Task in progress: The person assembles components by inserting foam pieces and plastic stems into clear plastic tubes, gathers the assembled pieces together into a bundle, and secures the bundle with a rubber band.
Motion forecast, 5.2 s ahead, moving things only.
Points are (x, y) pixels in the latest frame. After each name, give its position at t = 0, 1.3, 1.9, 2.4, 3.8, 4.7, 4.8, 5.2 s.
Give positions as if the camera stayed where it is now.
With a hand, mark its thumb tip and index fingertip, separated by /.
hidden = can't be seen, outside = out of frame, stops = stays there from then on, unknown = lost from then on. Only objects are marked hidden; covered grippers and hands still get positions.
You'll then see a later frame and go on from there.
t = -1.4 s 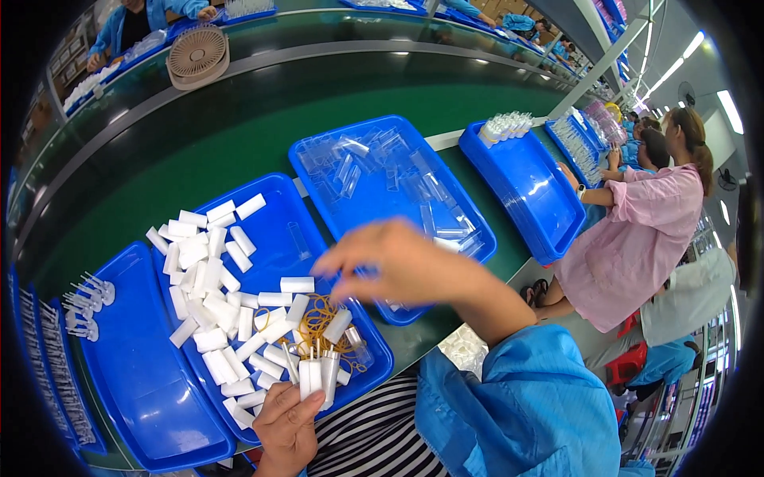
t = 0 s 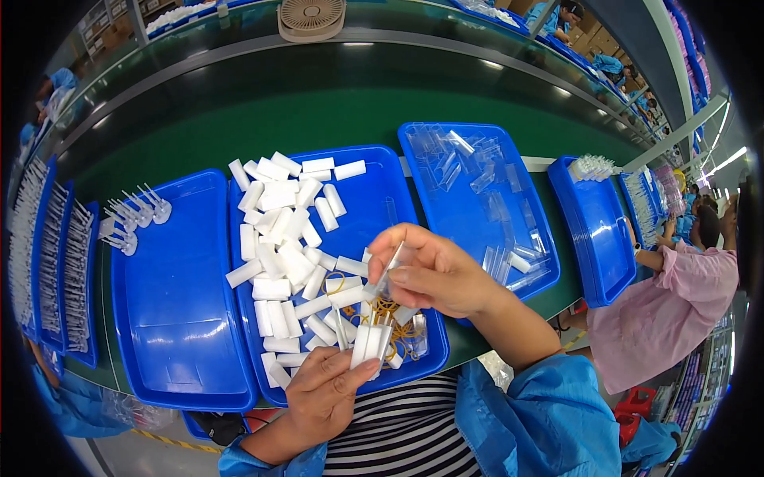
white plastic stem holder with prongs: (368, 347) (373, 346) (370, 340) (367, 348) (376, 358) (370, 362) (369, 360) (353, 351)
clear plastic tube: (389, 270) (384, 296) (383, 295) (378, 299) (385, 330) (379, 349) (378, 348) (362, 340)
left hand: (349, 378)/(375, 362) (357, 376)/(387, 356) (358, 372)/(378, 349) (363, 370)/(361, 334) (367, 376)/(361, 364) (364, 379)/(353, 370) (361, 380)/(351, 367) (359, 376)/(343, 364)
right hand: (392, 276)/(372, 254) (377, 286)/(356, 256) (381, 292)/(361, 256) (381, 296)/(362, 262) (376, 334)/(374, 308) (374, 355)/(370, 325) (375, 353)/(371, 322) (374, 300)/(358, 306)

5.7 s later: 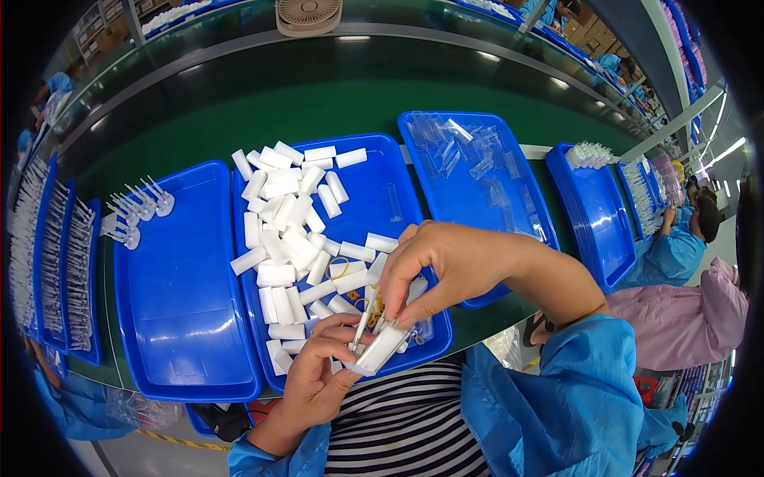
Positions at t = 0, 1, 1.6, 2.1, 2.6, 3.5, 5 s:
white plastic stem holder with prongs: (376, 348) (384, 351) (382, 351) (372, 357) (367, 343) (397, 351) (389, 350)
clear plastic tube: (384, 345) (392, 349) (389, 348) (380, 351) (374, 336) (407, 348) hidden
white foam piece: (357, 252) (357, 252) (357, 252) (357, 252) (356, 237) (400, 281) (384, 337)
left hand: (366, 371)/(352, 356) (373, 379)/(359, 363) (371, 377)/(358, 362) (375, 395)/(364, 377) (367, 374)/(364, 356) (388, 387)/(394, 375) (387, 374)/(367, 347)
right hand: (408, 326)/(398, 319) (412, 337)/(406, 326) (408, 332)/(407, 325) (382, 262)/(371, 246) (368, 245)/(350, 228) (404, 288)/(405, 269) (387, 340)/(366, 320)

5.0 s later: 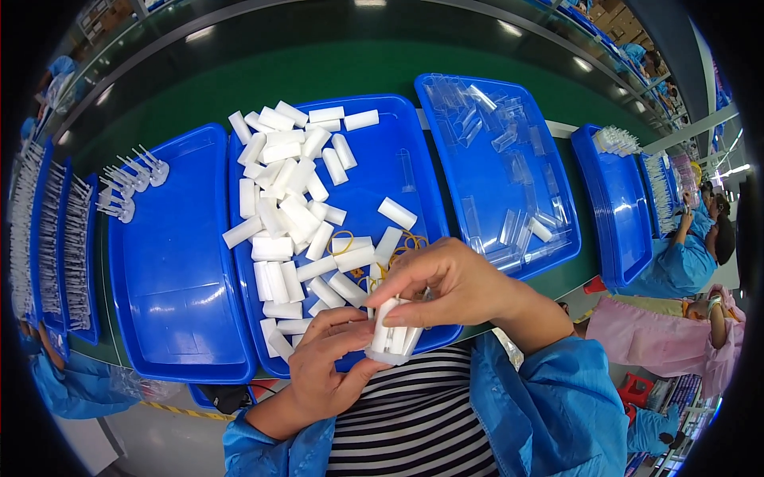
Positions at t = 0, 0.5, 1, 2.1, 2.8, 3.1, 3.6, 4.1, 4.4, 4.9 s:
white foam piece: (388, 324) (392, 325) (389, 341) (374, 329) (389, 330) (384, 325) (384, 326) (390, 327) (392, 331) (397, 328)
clear plastic tube: hidden hidden hidden hidden (400, 265) (399, 272) (397, 275) (400, 278) (400, 282) (403, 295)
left hand: (389, 362)/(369, 333) (384, 360)/(396, 343) (387, 376)/(401, 365) (373, 362)/(389, 354) (383, 363)/(400, 351) (380, 357)/(399, 345) (376, 355)/(398, 345) (381, 355)/(403, 344) (382, 357)/(404, 346) (391, 365)/(406, 351)
right hand: (392, 327)/(370, 304) (407, 335)/(379, 305) (402, 353)/(369, 326) (499, 181)/(494, 158) (402, 267)/(376, 218) (398, 278)/(373, 233) (400, 284)/(376, 235) (397, 285)/(374, 245) (400, 287)/(377, 250) (402, 299)/(380, 266)

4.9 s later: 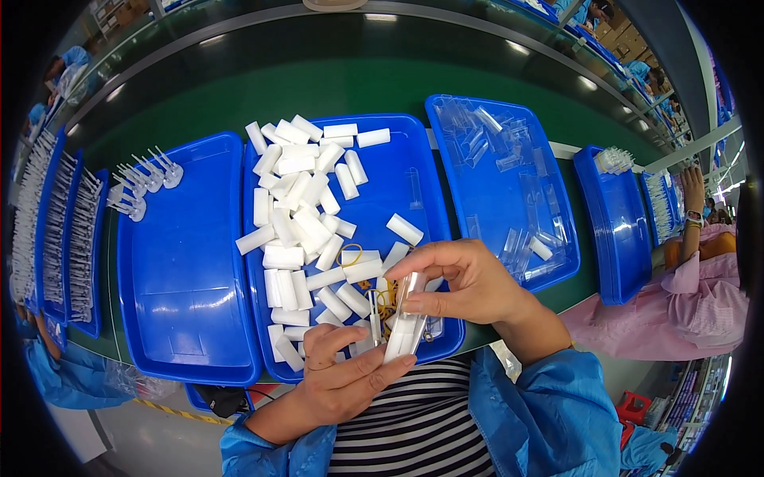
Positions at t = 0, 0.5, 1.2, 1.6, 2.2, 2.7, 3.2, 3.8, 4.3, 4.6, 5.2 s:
white plastic stem holder with prongs: (399, 341) (392, 341) (390, 336) (343, 317) (364, 322) (380, 330) (396, 337) (397, 341) (393, 352) (399, 351) (391, 348)
white foam piece: (401, 337) (397, 334) (397, 324) (341, 313) (371, 317) hidden hidden hidden hidden hidden hidden
clear plastic tube: (408, 305) (400, 317) (395, 323) (341, 313) (371, 314) hidden hidden hidden hidden hidden hidden
white foam piece: (346, 181) (346, 181) (346, 181) (346, 181) (378, 210) (402, 275) (404, 286) (403, 327) (397, 339) (408, 337) (393, 338)
left hand: (393, 373)/(408, 359) (387, 365)/(369, 350) (381, 362)/(372, 348) (363, 348)/(337, 338) (373, 361)/(355, 344) unknown
right hand: (407, 310)/(388, 277) (397, 322)/(379, 286) (388, 332)/(368, 293) (365, 232)/(349, 208) (381, 218)/(369, 192) (389, 239)/(388, 261) (388, 253)/(382, 277) (390, 308)/(388, 304) (391, 329)/(392, 319) (420, 335)/(407, 322) (410, 339)/(384, 315)

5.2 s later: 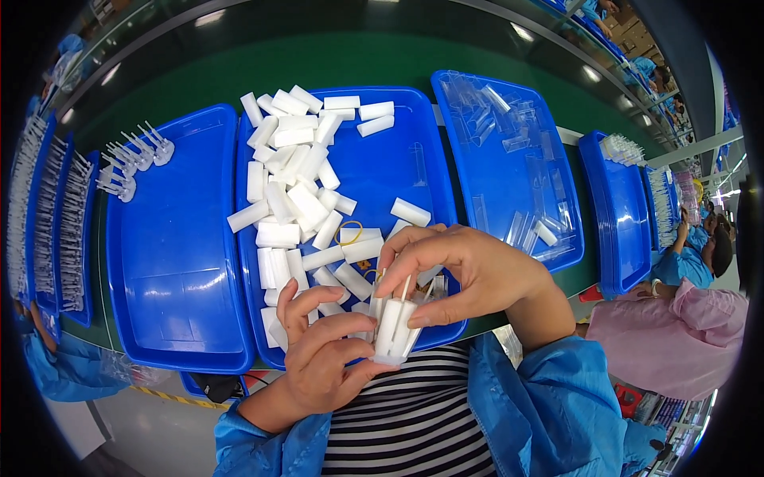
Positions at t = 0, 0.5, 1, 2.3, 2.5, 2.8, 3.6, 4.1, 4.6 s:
white plastic stem holder with prongs: (393, 334) (395, 337) (376, 329) (385, 327) (384, 324) stops
white foam piece: (395, 323) (398, 335) (366, 327) (380, 330) (378, 325) (377, 321) (377, 322) (381, 321) (383, 322)
left hand: (396, 369)/(366, 354) (397, 372)/(405, 356) (380, 370)/(389, 354) (385, 365)/(400, 346) (384, 361)/(399, 343) (386, 359)/(400, 338) (387, 358)/(395, 336) (390, 353)/(400, 330) (391, 354)/(400, 330)
right hand: (414, 325)/(386, 298) (413, 337)/(395, 317) (513, 162)/(516, 147) (402, 257)/(370, 207) (399, 259)/(365, 217) (398, 262)/(365, 220) unknown

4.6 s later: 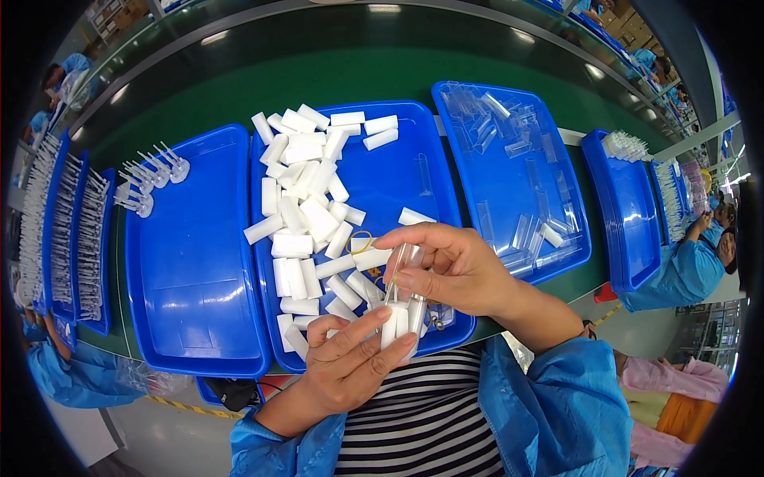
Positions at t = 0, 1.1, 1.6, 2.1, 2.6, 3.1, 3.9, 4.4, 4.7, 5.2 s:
white plastic stem holder with prongs: (399, 326) (404, 336) (407, 333) (403, 339) (398, 329) (394, 324) (388, 327) (389, 335) (403, 344) (411, 362)
white foam piece: (394, 326) (399, 334) (405, 334) (405, 331) (402, 319) (397, 315) (392, 322) (392, 331) (407, 343) (417, 361)
clear plastic tube: (403, 274) (409, 284) (414, 291) (407, 306) (402, 312) (397, 312) (391, 320) (391, 329) (408, 342) (416, 361)
left hand: (402, 357)/(409, 333) (404, 368)/(414, 348) (406, 364)/(417, 348) (401, 366)/(378, 355) (395, 355)/(368, 352) (388, 347)/(363, 345) (391, 348)/(369, 345) (388, 363)/(366, 350) (393, 374)/(377, 358) (398, 383)/(384, 372)
right hand: (401, 285)/(376, 246) (408, 293)/(382, 261) (409, 304)/(387, 266) (408, 316)/(404, 279) (394, 327)/(392, 289) (392, 335)/(384, 289) (398, 339)/(376, 298) (413, 317)/(390, 298) (436, 322)/(419, 313) (446, 344)/(428, 339)

